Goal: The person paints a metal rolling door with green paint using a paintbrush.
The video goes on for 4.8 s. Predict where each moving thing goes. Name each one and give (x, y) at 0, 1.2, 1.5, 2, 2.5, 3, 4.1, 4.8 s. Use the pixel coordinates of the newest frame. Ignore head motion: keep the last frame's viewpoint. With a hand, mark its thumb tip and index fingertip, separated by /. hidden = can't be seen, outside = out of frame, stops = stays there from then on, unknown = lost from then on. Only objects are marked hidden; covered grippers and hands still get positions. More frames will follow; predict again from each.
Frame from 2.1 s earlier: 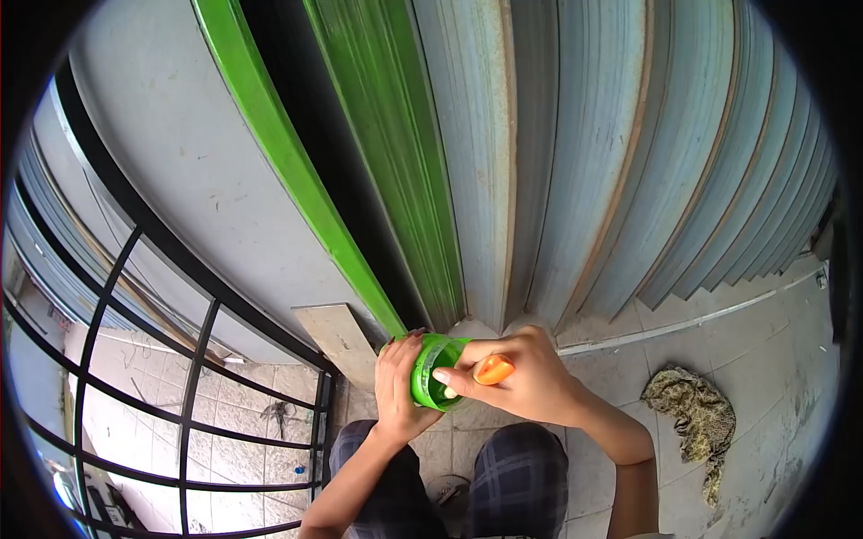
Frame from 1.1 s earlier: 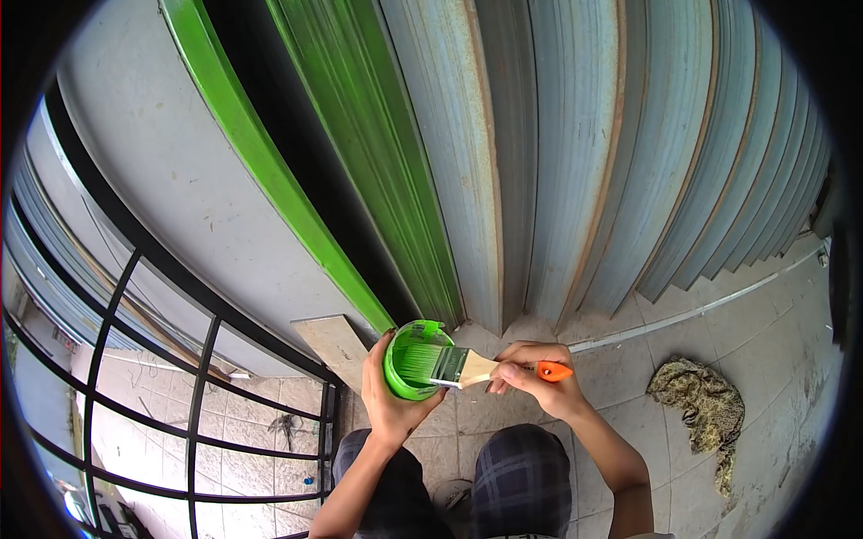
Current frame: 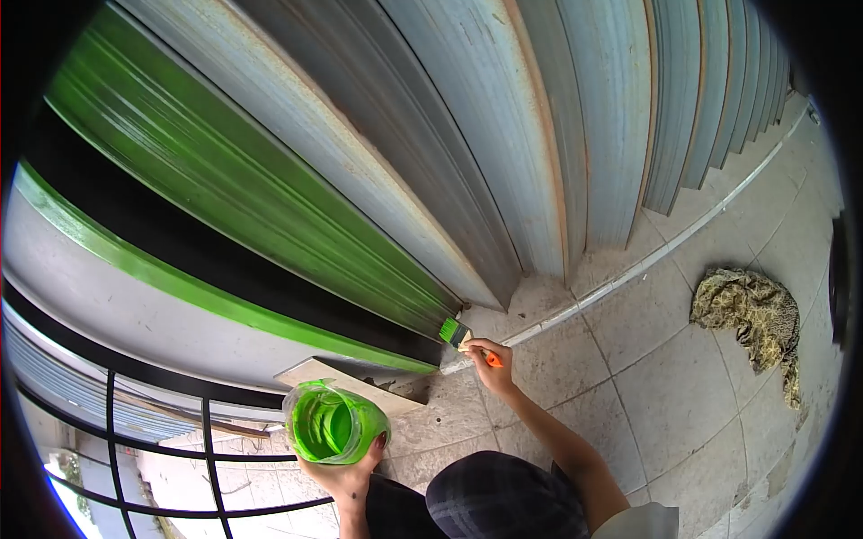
green paint container: (334, 423) (430, 445) (441, 432) (449, 433) stops
paintbrush with orange-tipped wooden handle: (467, 341) (463, 346) (467, 347) (468, 347) (461, 348) (465, 347) (439, 327) (430, 329)
left hand: (378, 436)/(307, 407) (455, 451)/(417, 434) (465, 436)/(430, 423) (473, 440)/(431, 423) (472, 440)/(431, 423) (474, 441)/(435, 425) (474, 441)/(435, 425) (473, 440)/(442, 427)
right hand: (469, 347)/(466, 344) (470, 349)/(465, 345) (474, 350)/(469, 346) (478, 351)/(472, 345) (466, 350)/(462, 345) (475, 350)/(470, 346) (454, 332)/(448, 325) (445, 338)/(436, 334)

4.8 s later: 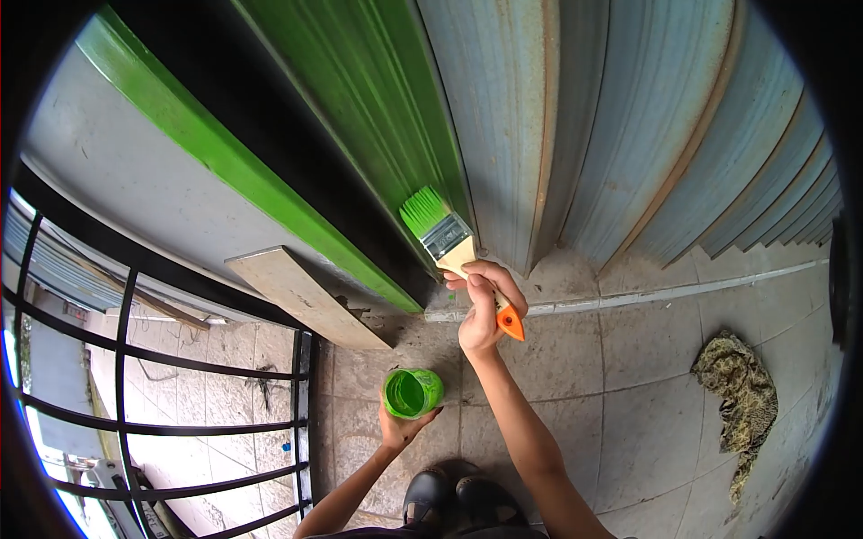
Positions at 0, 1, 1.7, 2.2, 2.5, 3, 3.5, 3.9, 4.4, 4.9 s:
paintbrush with orange-tipped wooden handle: (458, 255) (481, 277) (475, 278) (479, 225) (493, 288) (488, 285) (476, 299) (477, 297) (478, 304) (466, 300)
right hand: (475, 274)/(463, 265) (492, 285)/(484, 282) (488, 289)/(479, 284) (501, 243)/(486, 234) (503, 293)/(495, 289) (495, 285)/(489, 283) (484, 305)/(478, 301) (486, 300)/(481, 296) (486, 311)/(480, 307) (475, 305)/(469, 301)

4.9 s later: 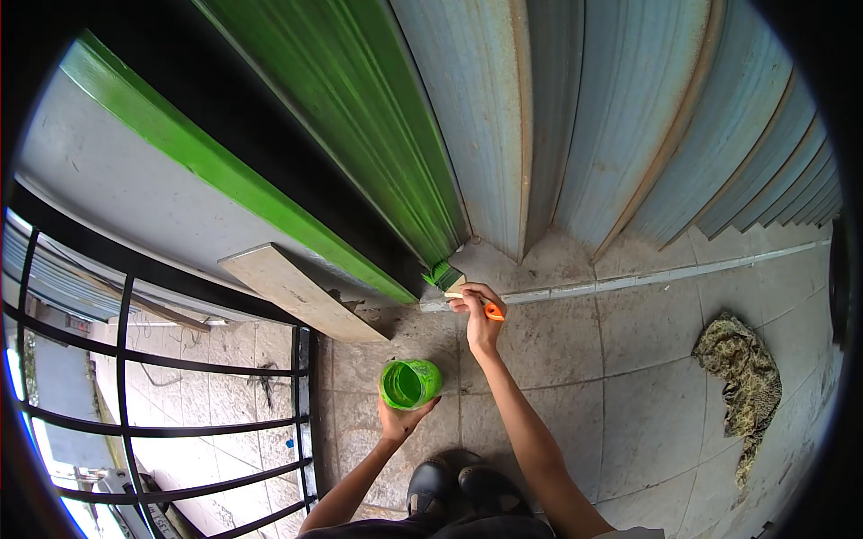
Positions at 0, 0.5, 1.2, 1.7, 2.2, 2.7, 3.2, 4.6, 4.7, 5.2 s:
green paint container: (409, 384) (413, 381) (414, 379) (424, 367) stops
paintbrush with orange-tipped wooden handle: (458, 287) (467, 285) (459, 289) (468, 288) (461, 281) (462, 275) (466, 268) (482, 268) stops
left hand: (436, 398)/(407, 374) (437, 395)/(407, 369) (442, 397)/(401, 364) (449, 388)/(405, 346) (450, 388)/(405, 346) (449, 388)/(404, 347) (447, 383)/(416, 357) stops
right hand: (467, 291)/(462, 288) (476, 288)/(470, 285) (473, 291)/(467, 289) (476, 292)/(471, 288) (477, 291)/(471, 283) (479, 282)/(470, 276) (483, 279)/(475, 272) (489, 268)/(483, 267) (482, 260)/(477, 259) (491, 266)/(483, 263)

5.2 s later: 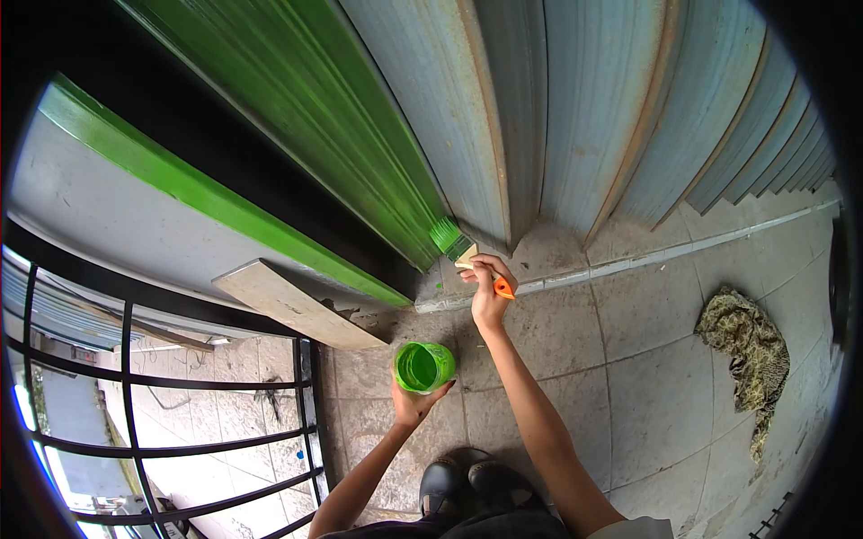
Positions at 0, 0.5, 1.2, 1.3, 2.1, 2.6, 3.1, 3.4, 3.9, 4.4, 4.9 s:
paintbrush with orange-tipped wooden handle: (468, 257) (451, 205) (440, 256) (442, 249) (449, 248) (476, 268) (469, 242) (475, 260) (464, 227) (461, 240) (478, 266)
right hand: (479, 260)/(471, 257) (473, 214)/(460, 211) (450, 255)/(442, 255) (459, 256)/(448, 255) (465, 253)/(455, 250) (481, 272)/(476, 270) (485, 249)/(477, 246) (481, 259)/(475, 258) (480, 236)/(471, 233) (472, 241)/(465, 240) (486, 265)/(480, 264)

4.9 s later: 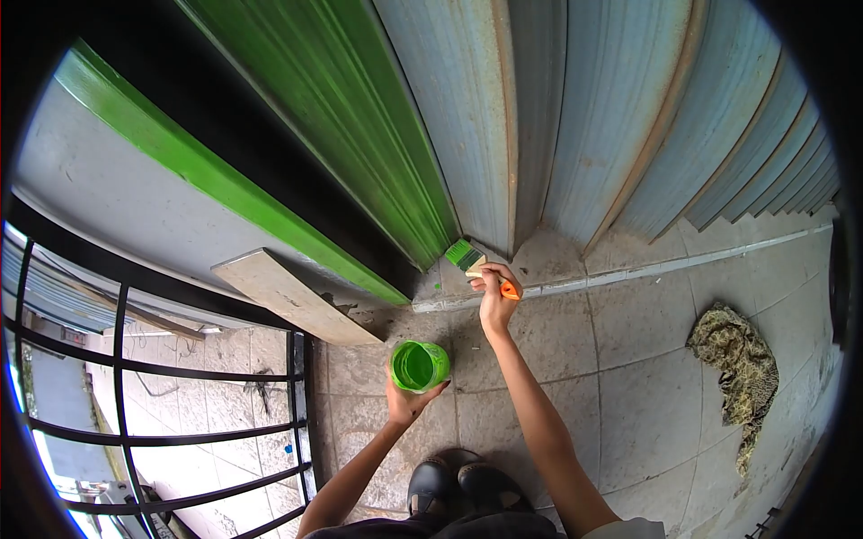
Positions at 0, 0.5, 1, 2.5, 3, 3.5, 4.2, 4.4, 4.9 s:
green paint container: (419, 367) (419, 366) (419, 366) (420, 366) (441, 372) stops
paintbrush with orange-tipped wooden handle: (479, 268) (481, 264) (469, 248) (490, 301) (462, 386) (453, 379) (469, 378) stops
left hand: (441, 381)/(415, 360) (442, 381)/(415, 358) (441, 382)/(414, 359) (444, 386)/(407, 351) (456, 392)/(418, 348) stops
right hand: (487, 268)/(481, 267) (484, 262)/(478, 261) (479, 250)/(472, 249) (505, 304)/(498, 302) (464, 391)/(469, 382) (440, 379)/(446, 374) (480, 374)/(475, 377) (484, 374)/(479, 374) (489, 378)/(483, 374)

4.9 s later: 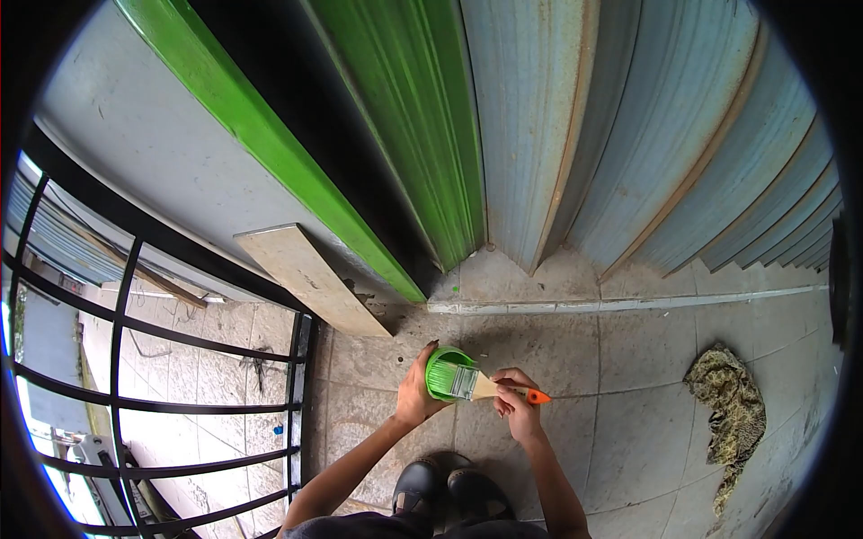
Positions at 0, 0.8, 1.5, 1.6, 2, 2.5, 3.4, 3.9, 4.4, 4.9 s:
green paint container: (448, 375) (442, 372) (437, 369) (436, 368) stops
paintbrush with orange-tipped wooden handle: (483, 387) (482, 395) (493, 392) (510, 370) (503, 278) (502, 266) (505, 264) (499, 252) (501, 277) (506, 272)
left hand: (458, 396)/(433, 345) (460, 395)/(427, 343) (458, 394)/(420, 341) (458, 391)/(414, 341) (453, 388)/(417, 348) (452, 389)/(416, 350) unknown
right hand: (500, 386)/(494, 381) (483, 420)/(479, 403) (515, 396)/(504, 381) (531, 380)/(521, 358) (508, 287)/(510, 273) (513, 276)/(510, 261) (515, 271)/(512, 257) (508, 255)/(504, 243) (509, 282)/(506, 272) (518, 279)/(512, 269)

